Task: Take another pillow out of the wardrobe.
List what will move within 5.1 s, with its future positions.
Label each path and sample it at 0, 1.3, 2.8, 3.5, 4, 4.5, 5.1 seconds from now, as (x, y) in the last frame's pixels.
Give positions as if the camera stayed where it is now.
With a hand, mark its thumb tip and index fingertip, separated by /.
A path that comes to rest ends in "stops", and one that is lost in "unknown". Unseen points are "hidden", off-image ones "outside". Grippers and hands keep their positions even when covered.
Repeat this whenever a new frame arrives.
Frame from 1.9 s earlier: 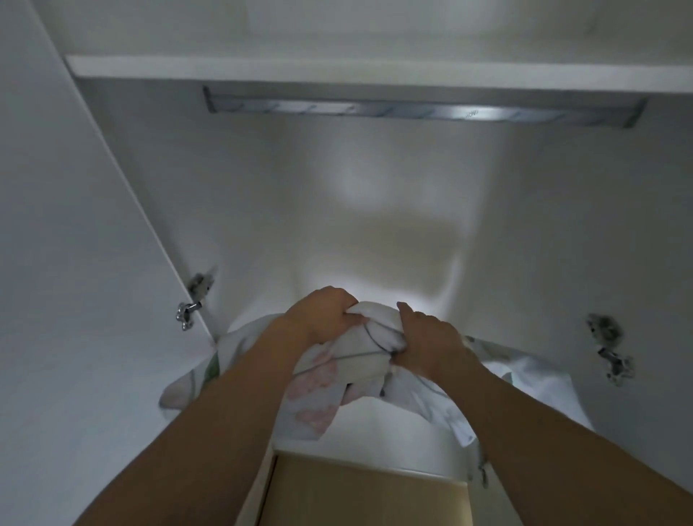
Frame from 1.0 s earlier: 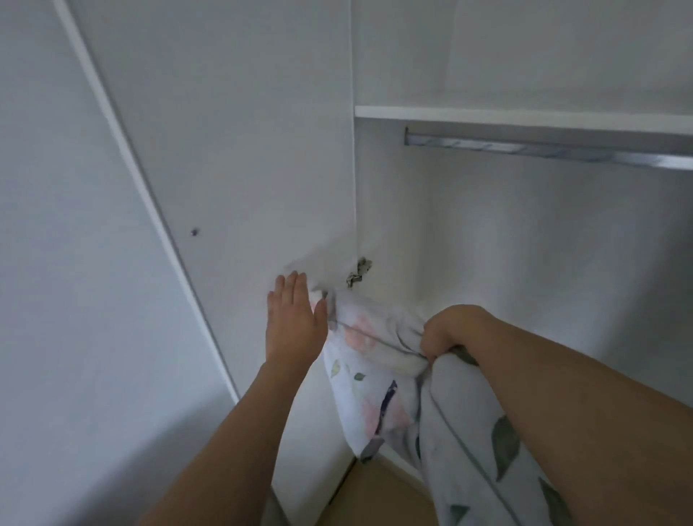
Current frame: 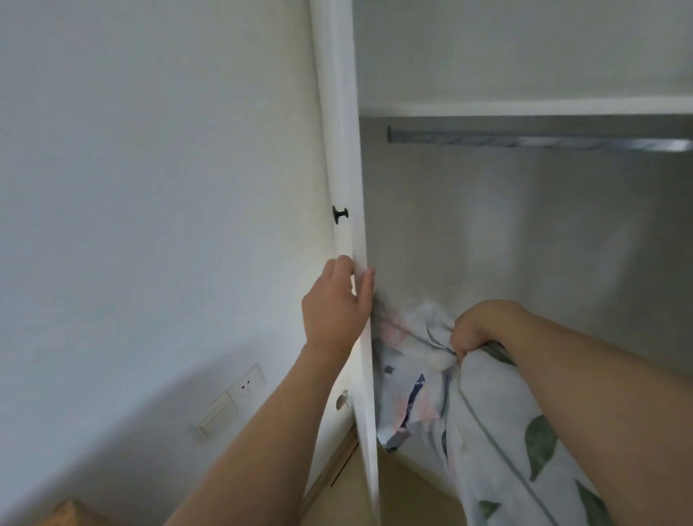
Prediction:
floral pillow: (466, 418) (573, 384) outside outside outside outside (509, 488)
white wardrobe door with black knob: (349, 217) (407, 159) hidden hidden (410, 189) stops
white wardrobe door with black knob: outside outside outside outside outside outside (626, 239)
left hand: (365, 268)/(349, 283) (500, 216)/(463, 178) unknown
right hand: (469, 364)/(475, 358) (575, 341)/(589, 345) unknown

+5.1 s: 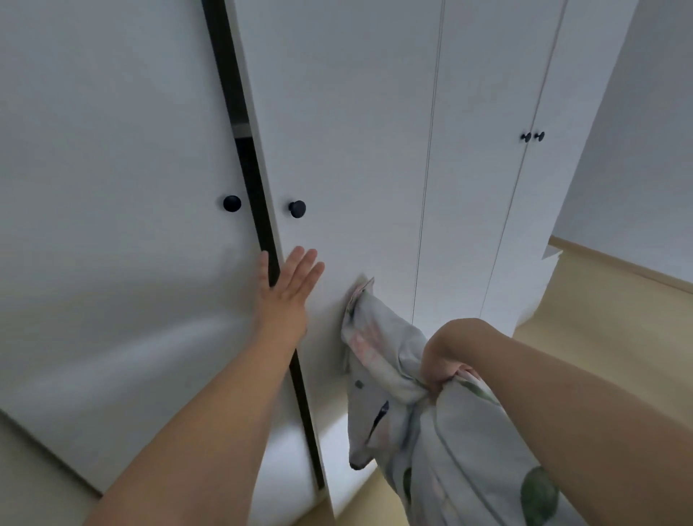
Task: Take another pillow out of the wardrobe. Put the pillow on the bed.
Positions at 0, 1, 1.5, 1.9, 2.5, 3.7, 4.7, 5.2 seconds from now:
floral pillow: (444, 418) (440, 405) (503, 395) (606, 385) outside outside outside outside
white wardrobe door with black knob: (346, 217) (335, 213) (330, 187) (330, 187) hidden hidden hidden hidden
left hand: (301, 301)/(316, 255) (314, 296)/(300, 245) (439, 360)/(468, 302) (570, 313)/(570, 312) outside outside outside outside
right hand: (436, 387)/(450, 392) (451, 374)/(447, 366) (514, 371)/(521, 353) (649, 370)/(659, 368) outside outside outside outside

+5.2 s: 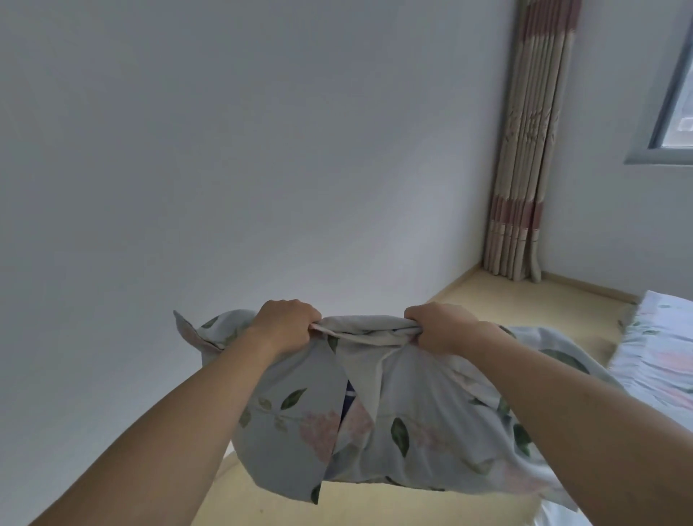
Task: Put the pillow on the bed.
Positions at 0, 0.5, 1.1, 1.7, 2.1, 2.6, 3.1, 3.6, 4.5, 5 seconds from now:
floral pillow: (390, 407) (386, 294) (426, 238) (483, 204) (501, 193) (542, 185) (587, 176) (633, 170) outside outside
left hand: (302, 323)/(306, 332) (342, 244)/(343, 247) (406, 204)/(406, 207) (467, 178)/(467, 182) (492, 169)/(492, 172) (534, 162)/(533, 166) (580, 156)/(578, 159) (632, 154)/(631, 157) outside outside
right hand: (420, 332)/(417, 331) (417, 257)/(415, 258) (454, 218)/(452, 218) (507, 188)/(506, 188) (525, 177)/(524, 177) (566, 170)/(566, 170) (612, 163)/(611, 163) (664, 161)/(661, 159) outside outside

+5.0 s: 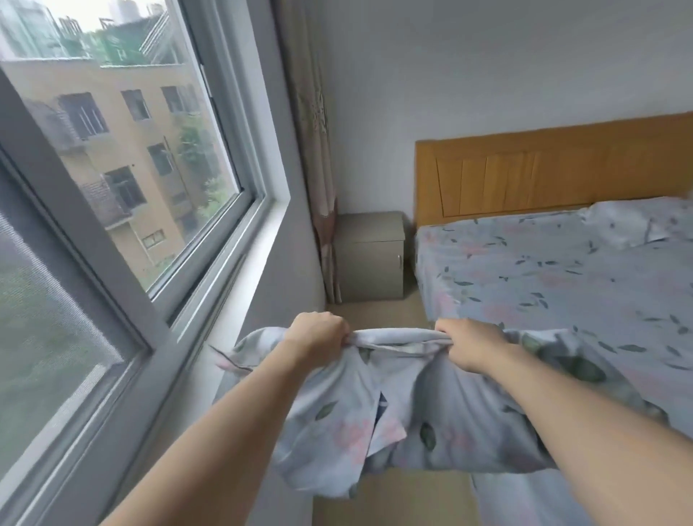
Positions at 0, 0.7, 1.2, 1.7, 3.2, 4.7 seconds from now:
floral pillow: (417, 403) (420, 257) (400, 212) (418, 195) (477, 230) (483, 227)
left hand: (339, 335)/(341, 343) (376, 225)/(372, 228) (376, 187)/(374, 191) (401, 172)/(399, 176) (479, 242)/(477, 245) (495, 228)/(499, 226)
right hand: (456, 343)/(447, 340) (443, 238)/(439, 234) (423, 197)/(422, 195) (442, 181)/(442, 181) (508, 252)/(508, 252) (531, 237)/(542, 238)

